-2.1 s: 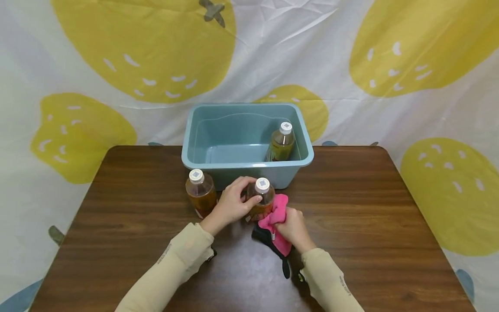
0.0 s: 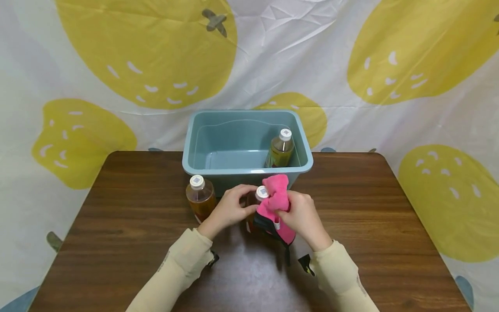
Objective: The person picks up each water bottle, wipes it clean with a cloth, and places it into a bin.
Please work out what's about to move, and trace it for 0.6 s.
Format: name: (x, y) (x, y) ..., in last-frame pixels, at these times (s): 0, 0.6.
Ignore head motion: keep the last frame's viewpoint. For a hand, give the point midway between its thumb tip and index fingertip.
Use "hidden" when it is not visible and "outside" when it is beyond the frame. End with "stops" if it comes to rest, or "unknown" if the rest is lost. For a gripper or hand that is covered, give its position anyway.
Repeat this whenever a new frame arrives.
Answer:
pink cloth with black trim: (274, 210) (274, 229)
right hand: (277, 203) (279, 221)

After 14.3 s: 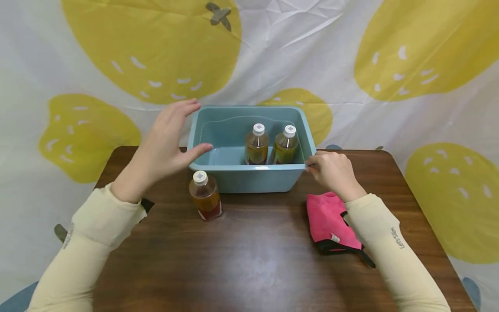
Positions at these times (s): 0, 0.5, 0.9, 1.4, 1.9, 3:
left hand: (211, 128) (191, 177) (203, 187) (208, 187) stops
right hand: (306, 166) (307, 166) (307, 166) (308, 166) (327, 185) (321, 215)

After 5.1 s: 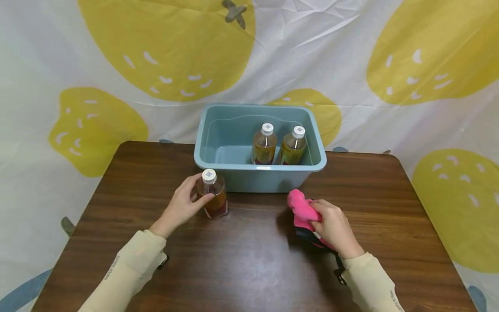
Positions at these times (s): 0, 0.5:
pink cloth with black trim: (307, 218) (266, 198)
right hand: (308, 210) (271, 190)

